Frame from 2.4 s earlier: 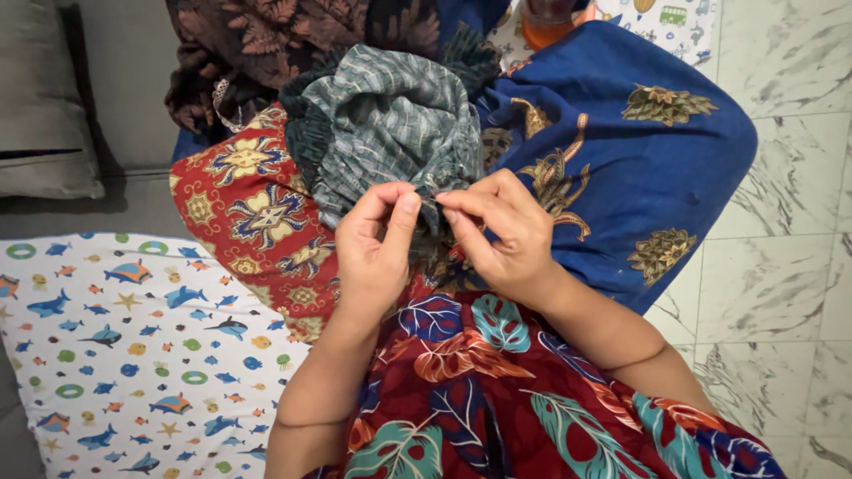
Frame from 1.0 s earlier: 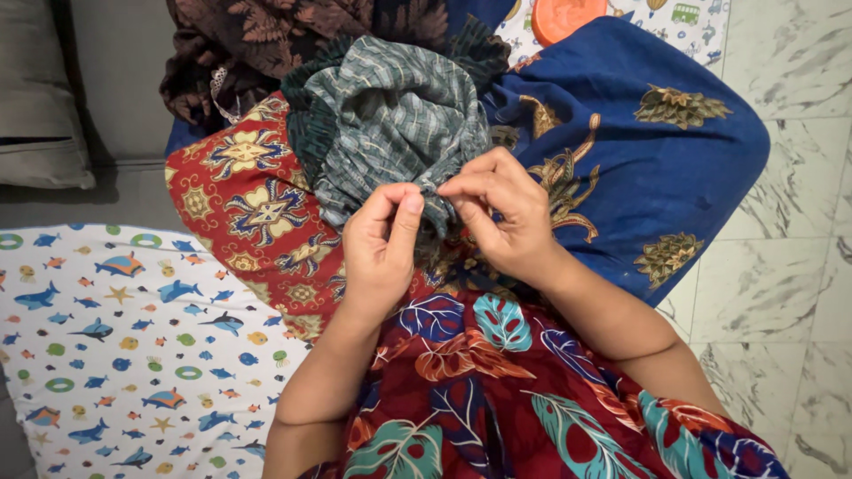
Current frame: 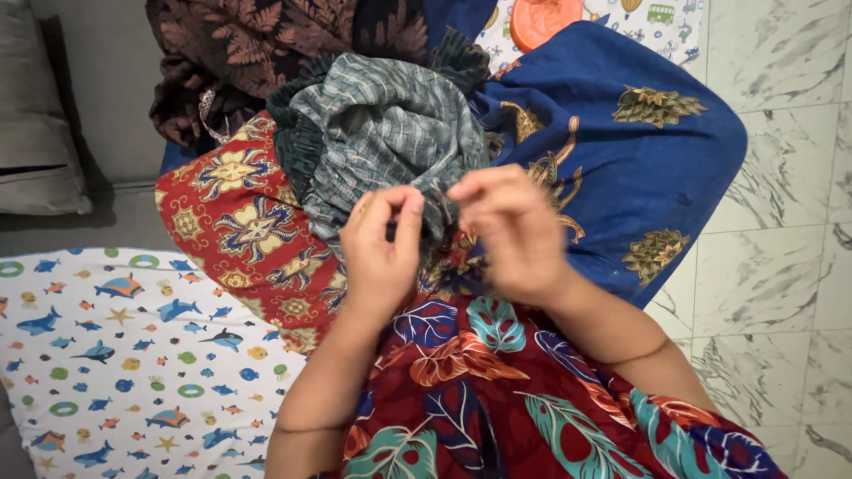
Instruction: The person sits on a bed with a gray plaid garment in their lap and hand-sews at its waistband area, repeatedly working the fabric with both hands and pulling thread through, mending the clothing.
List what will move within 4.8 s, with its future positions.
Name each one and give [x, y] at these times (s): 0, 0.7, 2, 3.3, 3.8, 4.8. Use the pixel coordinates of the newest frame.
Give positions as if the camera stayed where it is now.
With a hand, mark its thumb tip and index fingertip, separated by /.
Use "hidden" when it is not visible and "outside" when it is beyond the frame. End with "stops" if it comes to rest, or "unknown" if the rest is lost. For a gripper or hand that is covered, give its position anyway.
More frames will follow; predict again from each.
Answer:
left hand: [416, 199]/[413, 198] [414, 203]/[415, 202] [414, 207]/[421, 195] [416, 216]/[422, 209] [421, 221]/[427, 211] [397, 184]/[400, 182]
right hand: [475, 209]/[475, 204] [649, 149]/[669, 117] [451, 221]/[449, 204] [453, 218]/[444, 206] [459, 216]/[446, 207] [697, 134]/[678, 137]

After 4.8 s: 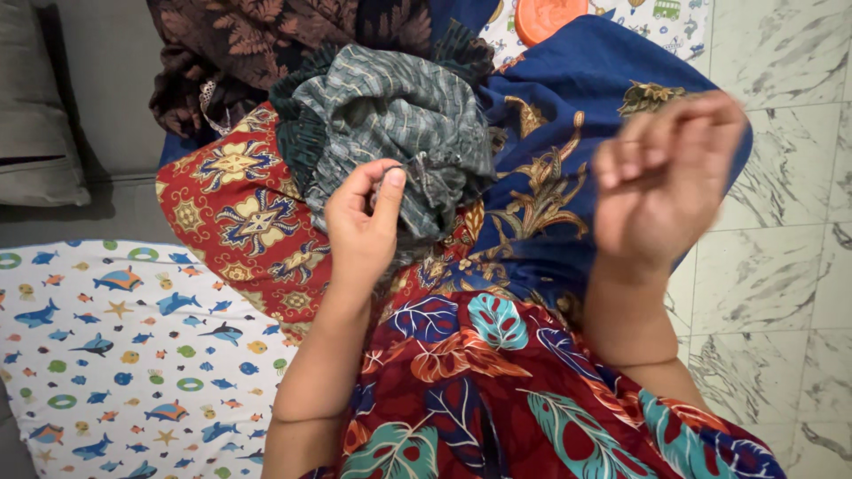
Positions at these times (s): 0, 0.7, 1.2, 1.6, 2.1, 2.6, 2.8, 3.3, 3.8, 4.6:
left hand: [398, 174]/[401, 172] [412, 194]/[415, 185] [418, 202]/[416, 196] [431, 216]/[422, 206] [417, 211]/[418, 203] [427, 216]/[428, 211] [425, 213]/[425, 208] [401, 198]/[405, 189] [397, 197]/[402, 188] [414, 216]/[421, 204]
right hand: [711, 123]/[690, 126] [459, 200]/[450, 187] [455, 206]/[444, 188] [450, 207]/[443, 191] [458, 196]/[449, 190] [454, 197]/[449, 186] [444, 218]/[436, 206] [658, 148]/[641, 163] [742, 141]/[740, 135] [460, 211]/[446, 195]

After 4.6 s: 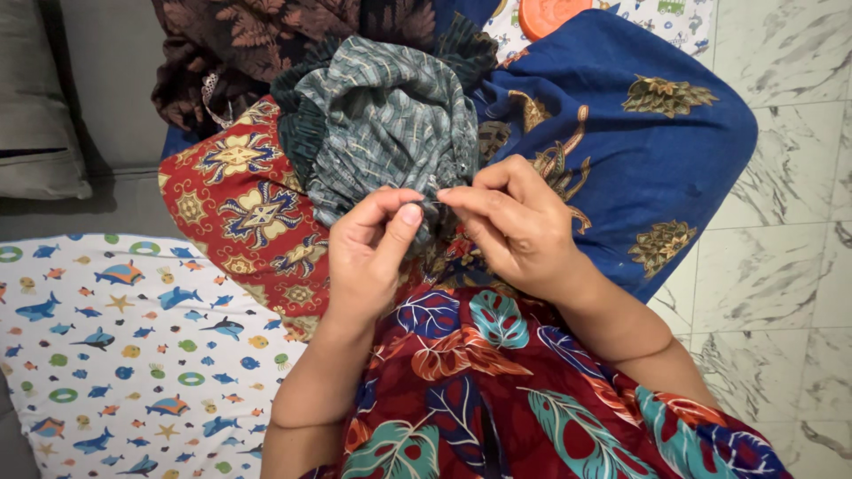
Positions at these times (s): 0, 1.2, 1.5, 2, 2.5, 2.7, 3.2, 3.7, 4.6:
left hand: [416, 213]/[423, 201] [416, 217]/[412, 207] [414, 217]/[409, 208] [410, 206]/[409, 200] [375, 171]/[369, 173] [380, 177]/[374, 175] [402, 204]/[397, 198] [407, 210]/[401, 201] [407, 217]/[400, 208]
right hand: [462, 208]/[449, 192] [454, 202]/[445, 193] [448, 201]/[439, 195] [421, 213]/[417, 199] [630, 165]/[629, 158] [655, 162]/[659, 155] [446, 209]/[432, 194] [446, 207]/[434, 189] [443, 199]/[435, 194]

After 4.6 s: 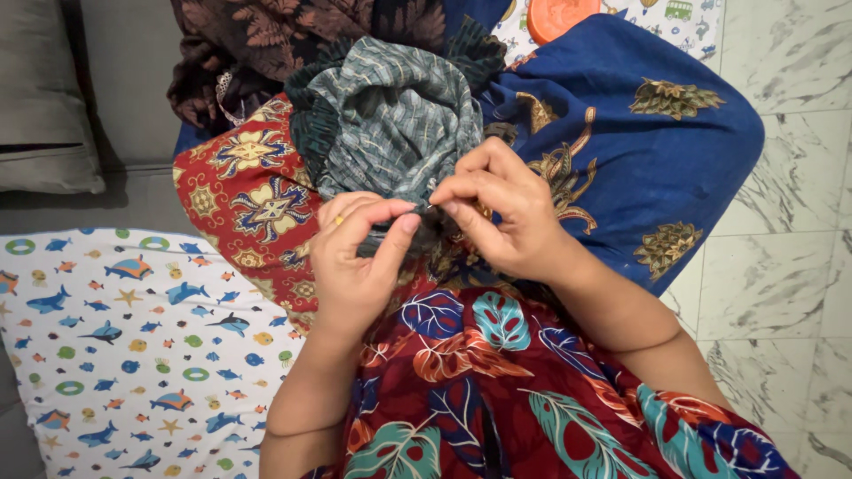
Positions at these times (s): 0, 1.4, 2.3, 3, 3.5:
left hand: [413, 217]/[406, 208] [378, 195]/[371, 193] [412, 216]/[413, 209] [420, 224]/[418, 213] [418, 223]/[422, 215]
right hand: [449, 201]/[441, 195] [565, 276]/[553, 269] [468, 226]/[459, 214] [456, 216]/[449, 201] [461, 209]/[452, 204]

